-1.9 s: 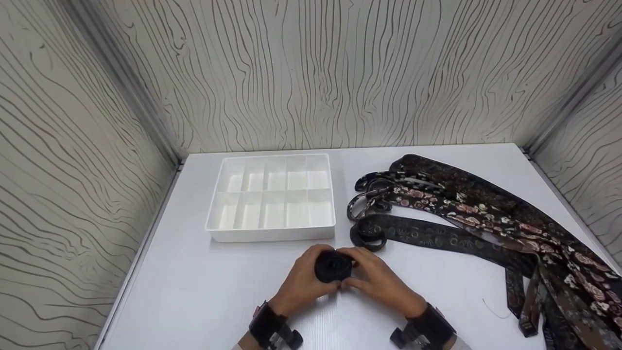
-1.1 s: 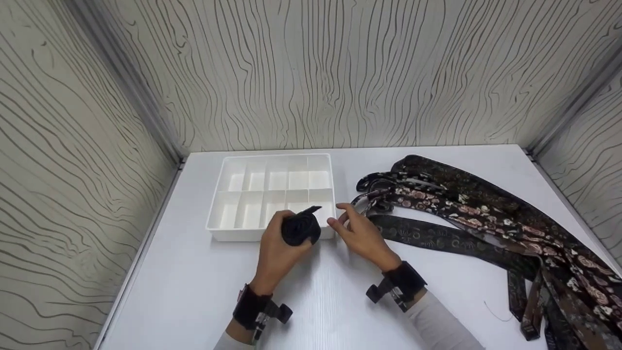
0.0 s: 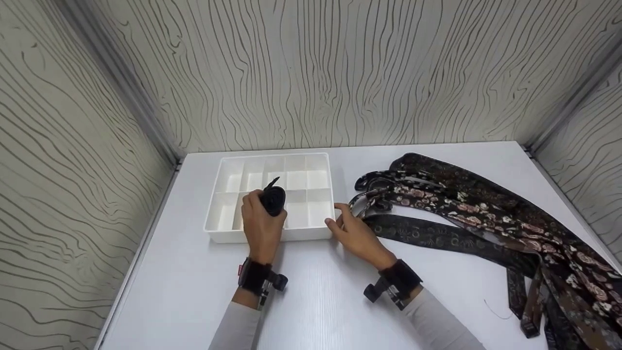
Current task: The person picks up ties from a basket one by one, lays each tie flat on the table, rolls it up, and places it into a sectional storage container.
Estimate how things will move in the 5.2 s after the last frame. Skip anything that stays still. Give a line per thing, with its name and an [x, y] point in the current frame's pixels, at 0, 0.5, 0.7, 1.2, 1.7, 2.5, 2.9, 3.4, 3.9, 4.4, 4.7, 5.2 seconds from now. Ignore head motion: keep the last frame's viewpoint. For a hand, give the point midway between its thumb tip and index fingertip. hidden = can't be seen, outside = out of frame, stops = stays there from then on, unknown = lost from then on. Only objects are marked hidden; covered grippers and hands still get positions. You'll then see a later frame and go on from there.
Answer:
dark tie with ring pattern: [442, 236] [442, 236] [442, 236] [442, 236] [442, 236] [444, 240] [439, 257] [395, 259] [376, 261] [361, 265] [356, 263] [352, 261]
left hand: [279, 210] [280, 210] [280, 211] [279, 214] [275, 216] [323, 248] [349, 262] [299, 254] [263, 254] [240, 257] [225, 260] [209, 261]
right hand: [337, 221] [336, 222] [337, 221] [336, 221] [337, 222] [381, 244] [364, 255] [389, 269] [425, 267] [453, 278] [472, 275] [485, 274]

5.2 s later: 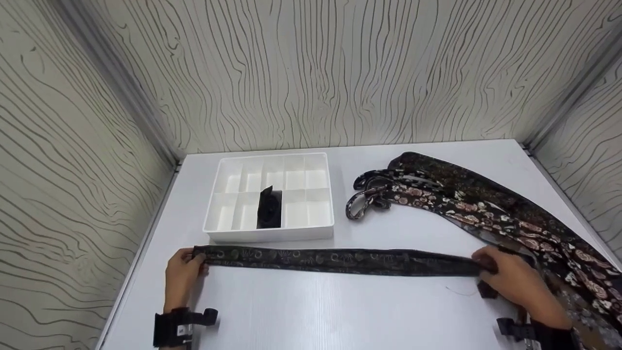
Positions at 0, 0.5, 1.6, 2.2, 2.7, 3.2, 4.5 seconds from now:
left hand: [208, 261] [202, 261] [221, 258] [216, 258] [221, 264] [232, 261] [247, 278]
right hand: [483, 272] [492, 263] [399, 265] [399, 259] [399, 259] [399, 259] [367, 275]

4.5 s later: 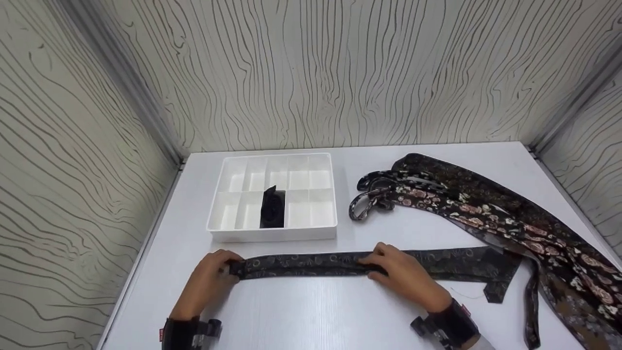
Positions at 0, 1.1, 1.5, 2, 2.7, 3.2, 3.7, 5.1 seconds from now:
dark tie with ring pattern: [360, 263] [371, 264] [372, 264] [374, 264] stops
left hand: [249, 278] [254, 273] [262, 276] [267, 278] [275, 277] [285, 277] [290, 278] [297, 279]
right hand: [370, 276] [270, 290] [274, 286] [269, 276] [279, 278] [290, 278] [297, 279] [300, 276]

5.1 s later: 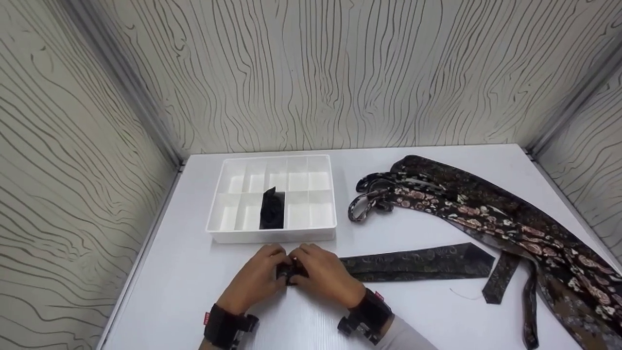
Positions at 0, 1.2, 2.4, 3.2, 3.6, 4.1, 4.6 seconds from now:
left hand: [296, 280] [309, 281] [314, 286] [323, 285] [327, 284] [324, 286] [332, 286]
right hand: [299, 277] [311, 280] [323, 280] [325, 285] [331, 282] [339, 282] [340, 283]

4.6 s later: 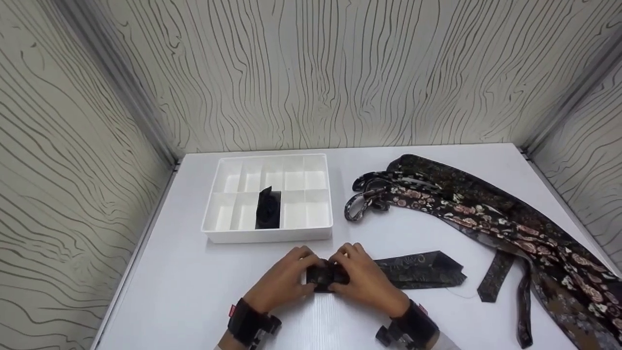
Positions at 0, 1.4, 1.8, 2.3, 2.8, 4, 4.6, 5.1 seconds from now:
dark tie with ring pattern: [381, 270] [383, 272] [338, 278] [339, 277] [342, 277] [352, 280] stops
left hand: [329, 285] [341, 288] [345, 288] [345, 288] [348, 286] [350, 288] [359, 287] [364, 287]
right hand: [336, 282] [339, 286] [345, 285] [347, 285] [350, 283] [368, 285] stops

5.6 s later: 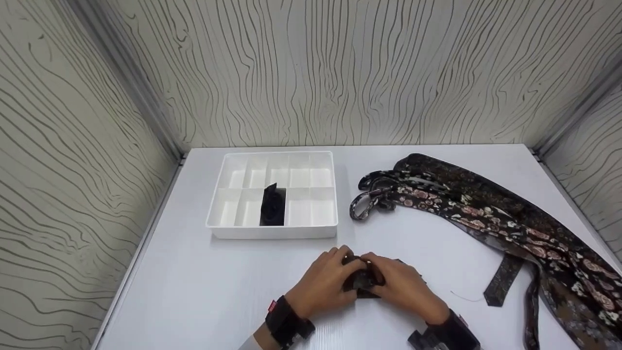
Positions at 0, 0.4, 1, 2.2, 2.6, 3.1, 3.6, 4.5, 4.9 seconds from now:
dark tie with ring pattern: [363, 278] [363, 280] [363, 279] [365, 282] [366, 283] [359, 274] [349, 262] [319, 220] [297, 192]
left hand: [369, 287] [369, 289] [368, 291] [374, 289] [379, 287] [368, 270] [359, 268] [329, 229] [304, 200]
right hand: [371, 282] [371, 283] [377, 286] [374, 283] [375, 285] [372, 277] [362, 270] [361, 225] [345, 217]

